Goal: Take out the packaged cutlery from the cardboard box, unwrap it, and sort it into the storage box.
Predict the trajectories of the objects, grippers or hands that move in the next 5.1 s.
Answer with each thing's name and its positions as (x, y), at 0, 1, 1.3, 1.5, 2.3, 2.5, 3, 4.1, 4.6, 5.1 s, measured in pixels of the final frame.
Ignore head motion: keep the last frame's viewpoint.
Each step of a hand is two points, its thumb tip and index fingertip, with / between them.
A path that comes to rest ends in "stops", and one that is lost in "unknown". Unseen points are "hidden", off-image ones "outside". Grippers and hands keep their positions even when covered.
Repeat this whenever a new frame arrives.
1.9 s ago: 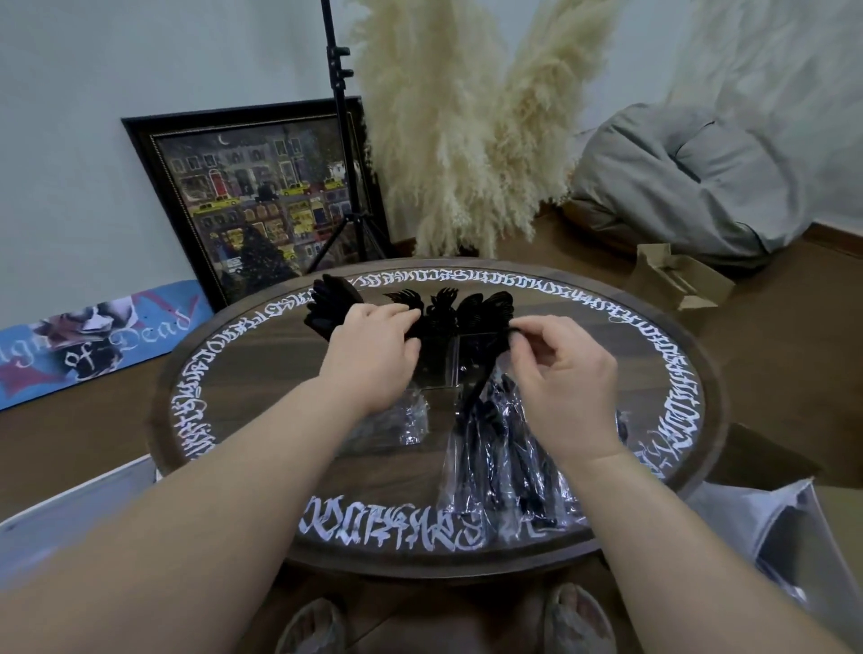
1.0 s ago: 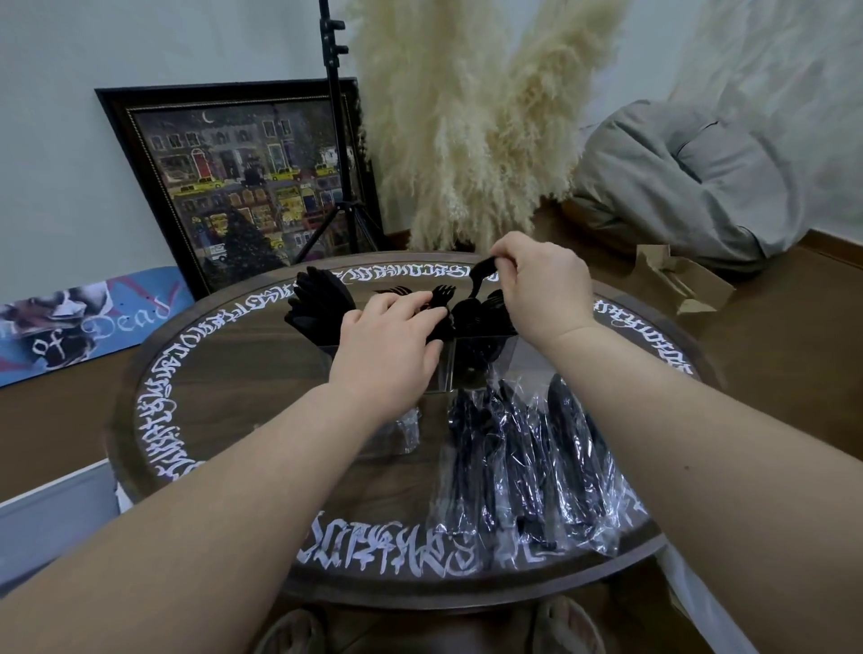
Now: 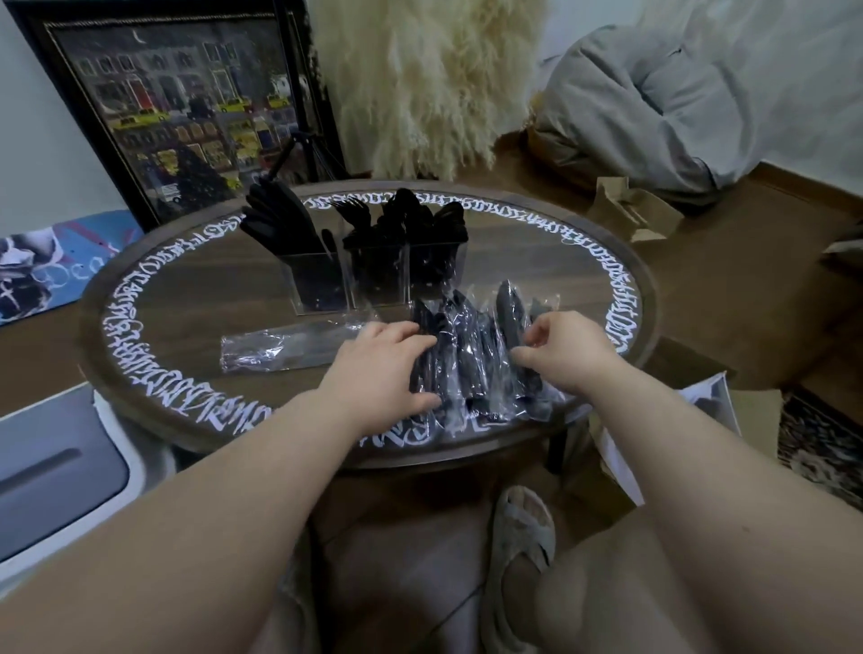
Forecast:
clear plastic cutlery packet: (515, 340) (497, 323) (435, 353) (404, 349) (308, 376) (309, 384) (306, 382) (297, 388) (301, 387) (307, 385)
left hand: (444, 394)/(437, 325) (462, 341)/(439, 269) (447, 361)/(439, 311) (410, 355)/(403, 333) (317, 365)/(304, 376) (321, 375)/(316, 352) (327, 398)/(330, 376) (324, 386)/(323, 399) (324, 387)/(328, 400) (324, 379)/(323, 366)
right hand: (514, 349)/(525, 351) (509, 310)/(515, 320) (443, 348)/(447, 352) (424, 322)/(416, 319) (345, 350)/(338, 341) (344, 359)/(342, 356) (354, 406)/(361, 387) (371, 357)/(369, 369) (363, 365)/(362, 369) (388, 369)/(375, 375)

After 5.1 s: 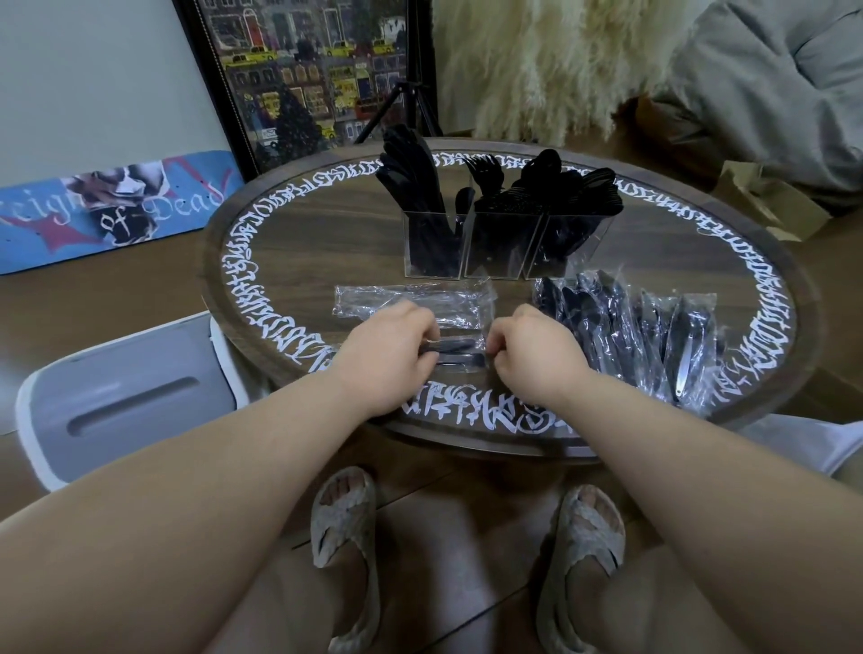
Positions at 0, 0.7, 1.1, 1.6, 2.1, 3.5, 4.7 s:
clear plastic cutlery packet: (415, 352) (417, 353) (418, 351) (418, 346) (420, 347) (415, 338) (410, 333)
black plastic knife: hidden hidden hidden hidden hidden (477, 322) (479, 289)
black plastic fork: hidden hidden hidden hidden hidden (477, 322) (479, 289)
black plastic spoon: hidden hidden hidden hidden hidden (477, 322) (479, 289)
left hand: (437, 349)/(436, 335) (429, 361)/(438, 345) (430, 352)/(445, 329) (431, 346)/(437, 322) (429, 351)/(425, 339) (432, 358)/(427, 309) (471, 249)/(474, 256)
right hand: (502, 349)/(486, 352) (495, 334)/(477, 326) (487, 337)/(470, 334) (476, 321)/(480, 331) (480, 327)/(484, 331) (529, 311)/(531, 312) (510, 321)/(514, 323)

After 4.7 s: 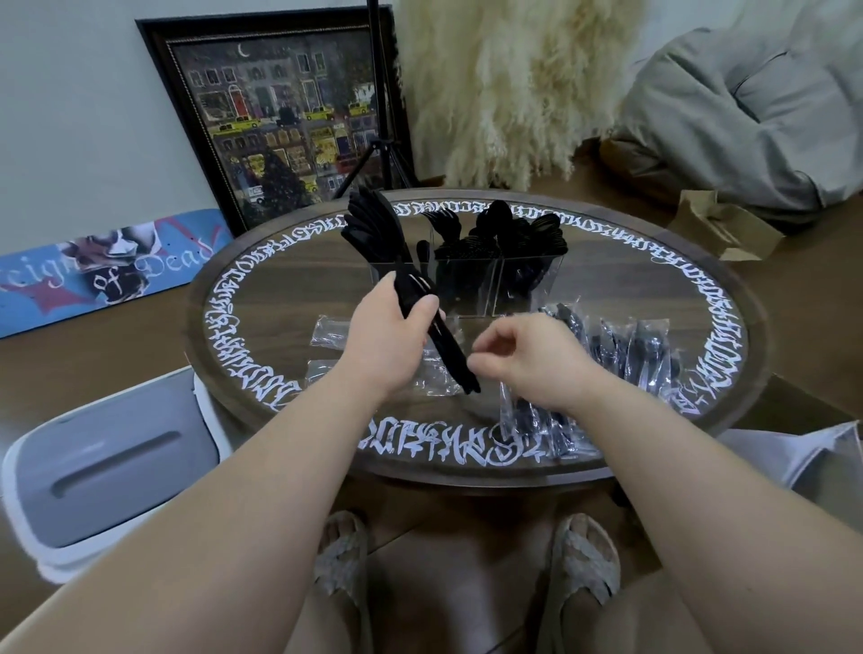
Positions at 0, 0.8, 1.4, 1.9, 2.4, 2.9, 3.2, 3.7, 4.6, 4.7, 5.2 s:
black plastic knife: (438, 332) (455, 341) (456, 326) (428, 298) (399, 199) hidden hidden hidden hidden hidden hidden
black plastic fork: (438, 332) (460, 341) (458, 328) (468, 319) (497, 287) (476, 288) (481, 290) (445, 174) hidden hidden hidden
black plastic spoon: (438, 332) (460, 341) (460, 328) (468, 319) (498, 287) (477, 288) (482, 290) (542, 167) (555, 183) (548, 189) hidden
left hand: (428, 296)/(432, 302) (469, 307)/(457, 297) (449, 297)/(453, 281) (414, 255)/(434, 254) (382, 151)/(380, 157) (438, 218)/(450, 187) (483, 237)/(487, 224) (426, 122)/(435, 116) (527, 261)/(506, 208) (527, 257)/(517, 199) (522, 249)/(517, 201)
right hand: (470, 359)/(474, 361) (448, 297)/(465, 299) (465, 293)/(464, 293) (475, 276)/(474, 280) (522, 237)/(518, 231) (487, 227)/(500, 232) (484, 233)/(497, 238) (592, 123)/(578, 116) (600, 146)/(593, 137) (587, 154)/(578, 146) (543, 221)/(520, 202)

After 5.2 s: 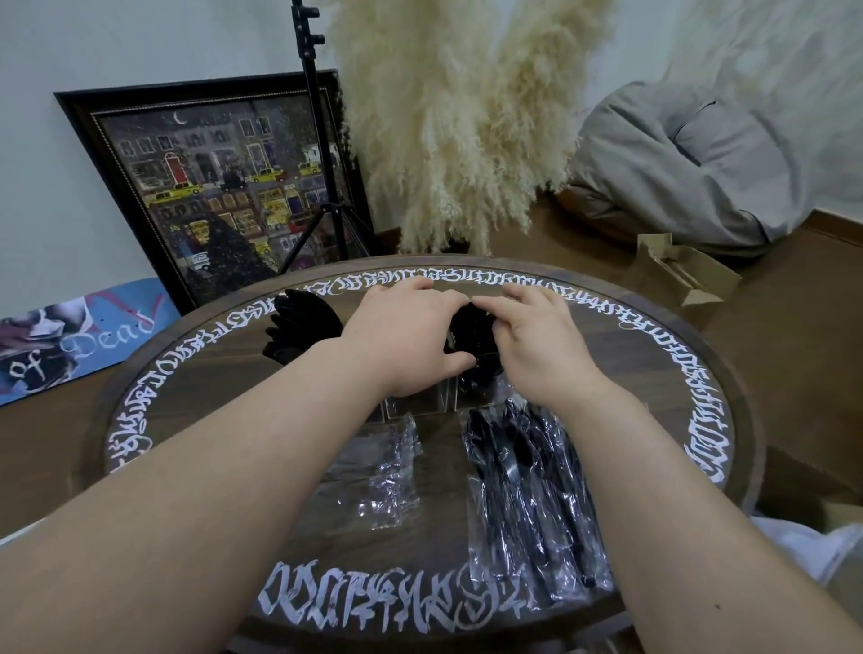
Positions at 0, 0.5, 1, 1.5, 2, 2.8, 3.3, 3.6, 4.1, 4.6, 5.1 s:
clear plastic cutlery packet: hidden hidden (635, 488) (661, 448) (540, 533) (335, 566) (333, 538) (342, 521) (339, 531) (333, 532) (324, 492)
black plastic knife: hidden hidden hidden hidden hidden hidden hidden hidden hidden (375, 489) (372, 466)
left hand: (478, 351)/(469, 291) (488, 406)/(476, 345) (594, 534)/(571, 449) (607, 523)/(575, 438) (518, 494)/(498, 466) (373, 534)/(349, 531) (356, 511)/(326, 535) (347, 504)/(316, 527) (353, 498)/(329, 528) (350, 483)/(358, 488) (270, 467)/(288, 437)
right hand: (500, 314)/(473, 291) (540, 342)/(523, 308) (635, 475)/(695, 510) (655, 453)/(674, 464) (523, 521)/(523, 514) (403, 527)/(398, 543) (435, 486)/(426, 492) (468, 459)/(454, 452) (427, 464)/(412, 483) (420, 461)/(415, 472) (443, 438)/(435, 437)

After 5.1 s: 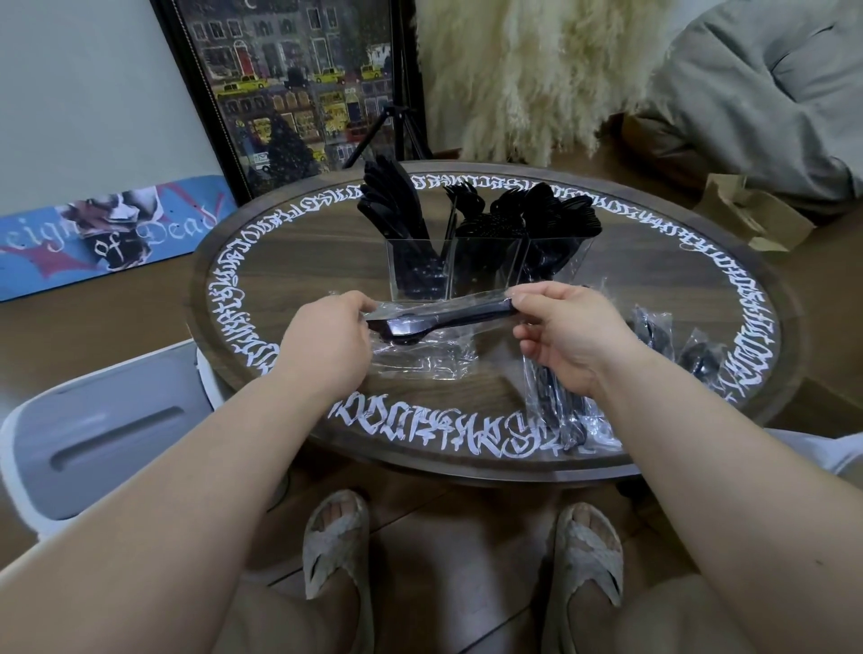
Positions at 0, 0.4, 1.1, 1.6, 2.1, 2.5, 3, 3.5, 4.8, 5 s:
black plastic knife: (445, 318) (497, 308) (554, 286) (491, 303) (488, 325) (478, 302) (392, 172) hidden hidden hidden
black plastic fork: (445, 318) (497, 308) (554, 286) (491, 303) (498, 342) (497, 317) (508, 256) (500, 255) (494, 174) (488, 201)
black plastic spoon: (445, 318) (497, 308) (553, 286) (488, 304) (531, 336) (508, 325) (511, 259) (511, 262) (554, 252) (548, 259)
left hand: (357, 309)/(369, 292) (322, 312)/(324, 286) (438, 336)/(433, 339) (474, 263)/(469, 270) (490, 287)/(499, 243) (472, 264)/(490, 250) (371, 111)/(397, 104) (419, 206)/(430, 189) (475, 121)/(477, 117) (490, 153)/(497, 152)
right hand: (510, 302)/(505, 298) (548, 298)/(544, 295) (624, 280)/(631, 278) (545, 343)/(536, 341) (500, 287)/(491, 273) (507, 272)/(514, 277) (528, 206)/(532, 214) (518, 204)/(537, 210) (606, 215)/(600, 201) (610, 219)/(609, 198)

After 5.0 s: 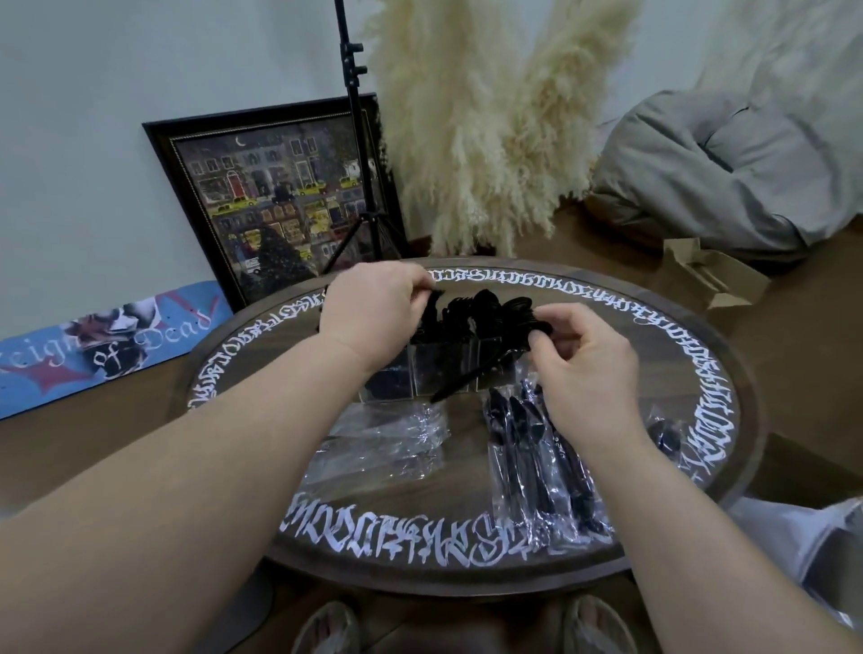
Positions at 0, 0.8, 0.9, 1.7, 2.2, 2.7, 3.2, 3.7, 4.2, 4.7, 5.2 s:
black plastic spoon: (488, 365) (550, 245) (534, 265) (510, 303) stops
clear packet of black cutlery: (663, 442) (663, 442) (663, 442) (663, 442) (667, 478) (675, 423) (541, 474) (392, 494) (369, 484) (362, 465) (358, 462)
left hand: (425, 279)/(434, 274) (510, 329)/(488, 283) (509, 326)/(489, 282) (551, 392)/(537, 335) (581, 489)/(569, 429) (591, 478)/(577, 422) (519, 439)/(519, 408) (381, 451)/(369, 459) (381, 447)/(363, 476) (369, 448)/(366, 445) (368, 438)/(371, 430)
right hand: (534, 329)/(527, 314) (593, 205)/(582, 201) (567, 222)/(554, 219) (603, 348)/(589, 309) (641, 449)/(690, 479) (652, 411)/(669, 429) (518, 470)/(525, 455) (464, 438)/(452, 444) (429, 450)/(427, 457) (419, 449)/(419, 451) (412, 452)/(416, 456)

